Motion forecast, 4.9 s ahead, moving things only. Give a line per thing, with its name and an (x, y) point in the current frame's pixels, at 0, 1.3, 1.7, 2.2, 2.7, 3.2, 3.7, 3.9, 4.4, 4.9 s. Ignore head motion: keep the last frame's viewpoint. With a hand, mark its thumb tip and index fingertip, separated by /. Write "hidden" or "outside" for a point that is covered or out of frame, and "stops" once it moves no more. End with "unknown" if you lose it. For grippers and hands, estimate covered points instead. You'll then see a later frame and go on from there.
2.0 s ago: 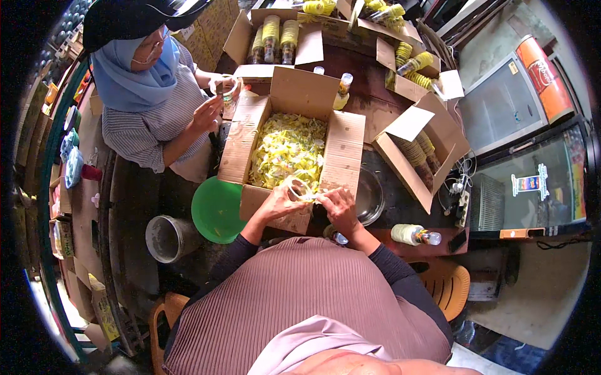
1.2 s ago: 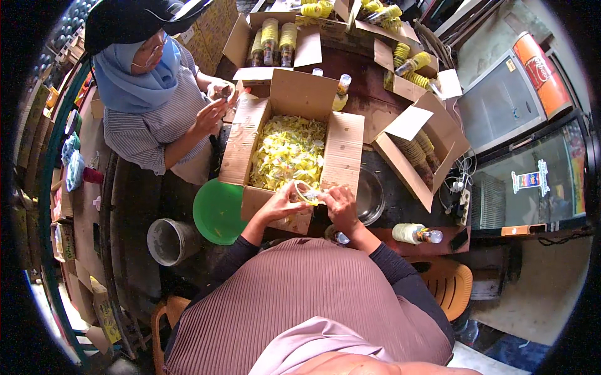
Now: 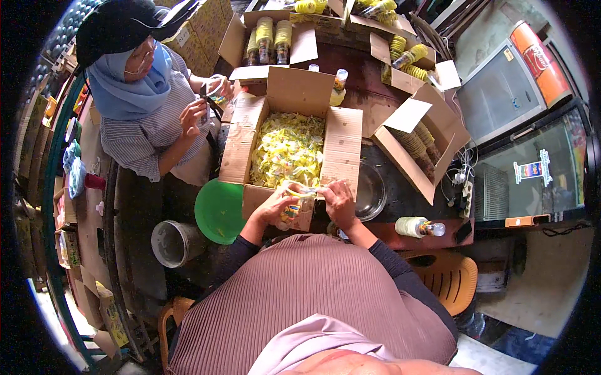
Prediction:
clear plastic cup with yellow rim: (294, 203) (302, 188) (303, 187) (306, 192) (306, 193) (308, 190) (310, 191) (304, 194) (311, 197) (313, 194)
left hand: (299, 203)/(302, 192) (307, 189)/(301, 175) (305, 187)/(302, 187) (310, 186)/(304, 189) (310, 188)/(306, 190) (311, 187)/(308, 188) (311, 194)/(308, 190) (307, 195)/(303, 189) (309, 196)/(306, 194) (310, 197)/(310, 193)

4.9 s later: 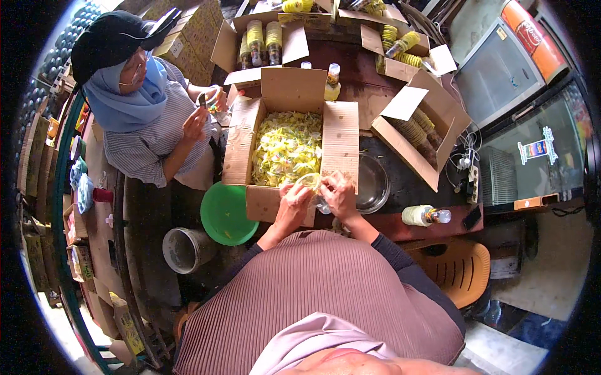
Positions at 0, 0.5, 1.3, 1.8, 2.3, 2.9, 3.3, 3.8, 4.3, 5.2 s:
left hand: (311, 193)/(311, 189) (301, 183)/(299, 182) (300, 184)/(300, 184) (308, 186)/(308, 186) (306, 185)/(305, 187) (300, 188)/(296, 185) (307, 184)/(302, 185) (309, 185)/(305, 182) (304, 184)/(302, 183) (314, 191)/(313, 193)
right hand: (322, 184)/(322, 181) (314, 194)/(314, 190) (315, 191)/(315, 187) (320, 179)/(321, 176) (316, 188)/(318, 184) (314, 188)/(315, 185) (318, 190)/(319, 187) (320, 184)/(320, 182) (317, 191)/(319, 188) (322, 183)/(324, 181)

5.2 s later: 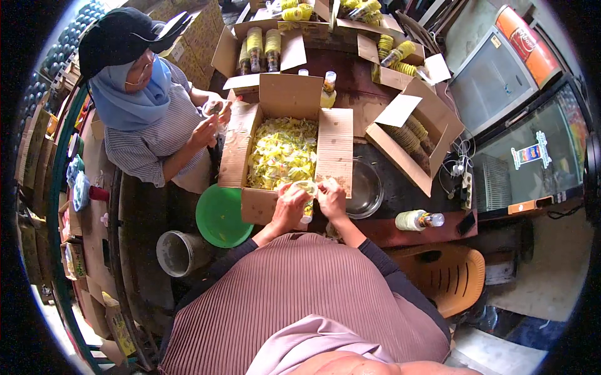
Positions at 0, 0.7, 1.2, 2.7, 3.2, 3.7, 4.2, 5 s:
clear plastic cup with yellow rim: (306, 197) (305, 192) (315, 201) (312, 201) (325, 211) (318, 217) (299, 209) (299, 191)
left hand: (308, 194)/(307, 196) (301, 191)/(301, 183) (309, 191)/(308, 188) (299, 206)/(303, 188) (312, 203)/(312, 202) (318, 232)/(322, 196) (299, 205)/(308, 198) (310, 200)/(298, 173)
right hand: (316, 187)/(319, 185) (317, 194)/(318, 190) (323, 193)/(322, 187) (324, 198)/(323, 195) (338, 210)/(336, 212) (337, 211)/(331, 213) (333, 184)/(337, 179) (334, 187)/(335, 187)

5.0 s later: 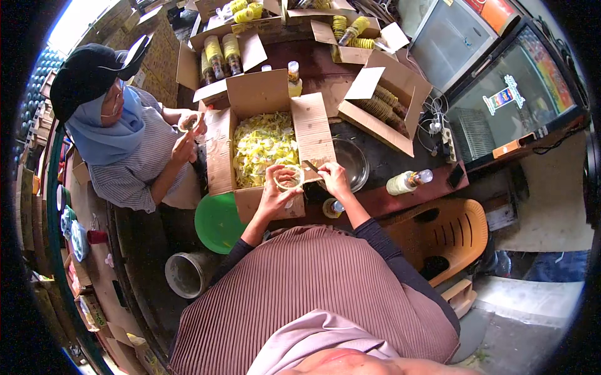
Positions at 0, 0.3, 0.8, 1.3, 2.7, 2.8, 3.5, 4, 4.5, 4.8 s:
clear plastic cup with yellow rim: (288, 180) (291, 180) (272, 185) (285, 190) (286, 195) (284, 195) (283, 192) (279, 191) (271, 187) (269, 193)
left hand: (300, 186)/(283, 163) (302, 187)/(286, 165) (281, 184)/(268, 170) (293, 187)/(283, 173) (291, 189)/(283, 177) (289, 188)/(281, 176) (287, 185)/(279, 175) (286, 184)/(277, 173) (275, 181)/(265, 170) (273, 185)/(264, 176)
right hand: (320, 169)/(321, 169) (322, 167)/(322, 161) (337, 225)/(336, 222) (350, 233)/(352, 232) (356, 204)/(336, 200) (357, 202)/(338, 196) (342, 200)/(333, 195) (372, 293)/(336, 284) (367, 297)/(352, 294) (359, 221)/(340, 222)

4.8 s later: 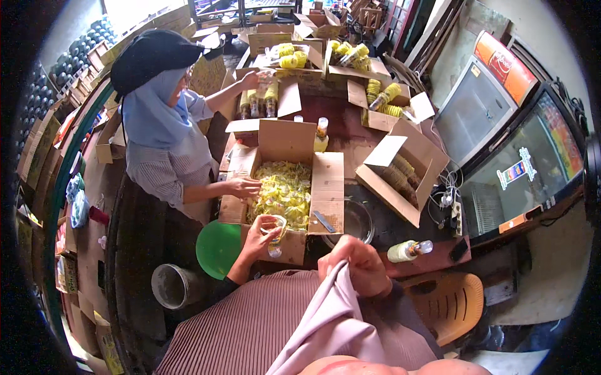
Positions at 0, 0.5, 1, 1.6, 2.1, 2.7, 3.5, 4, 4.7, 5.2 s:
clear plastic cup with yellow rim: (274, 232) (287, 229) (284, 231) (280, 233) (280, 236) (286, 245) (265, 238) (277, 224) (289, 228) (291, 227)
small metal knife blade: (324, 221) (324, 221) (324, 221) (324, 221) (324, 221) (324, 221) (324, 221) (324, 221) (318, 217) (302, 224)
left hand: (280, 226)/(274, 216) (294, 226)/(288, 213) (290, 227)/(285, 215) (286, 230)/(280, 217) (287, 231)/(281, 219) (293, 242)/(287, 229) (271, 234)/(267, 225) (281, 227)/(276, 212) (291, 223)/(290, 222) (295, 224)/(292, 220)
right hand: (347, 267)/(330, 266) (406, 312)/(370, 295) (373, 331)/(330, 293) (392, 328)/(352, 289) (365, 338)/(313, 288) (397, 301)/(350, 298) (332, 271)/(302, 257) (323, 226)/(331, 219) (324, 220)/(327, 219) (309, 230)/(310, 223)

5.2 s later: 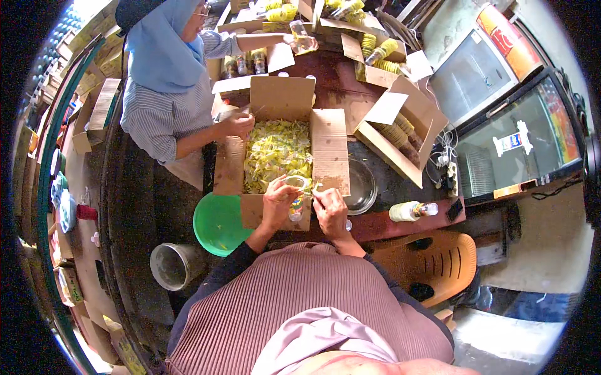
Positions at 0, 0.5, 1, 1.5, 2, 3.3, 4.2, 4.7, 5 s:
clear plastic cup with yellow rim: (296, 195) (297, 193) (301, 196) (300, 194) (301, 194) (293, 190) (324, 201) (373, 205) (416, 212)
small metal knife blade: (309, 192) (316, 183) (315, 186) (314, 188) (319, 180) (327, 183) stops
left hand: (299, 192)/(296, 188) (299, 191)/(298, 189) (301, 196)/(300, 192) (296, 189)/(296, 186) (296, 193)/(298, 189) (294, 187)/(286, 167) (305, 191)/(304, 190) (317, 183)/(317, 188) (292, 177)/(290, 176)
right hand: (316, 198)/(317, 191) (318, 184)/(320, 182) (312, 185)/(314, 182) (316, 192)/(317, 190) (324, 181)/(325, 178) (305, 195)/(299, 187) (338, 201)/(335, 197) (382, 209)/(387, 203) (424, 213)/(432, 208)

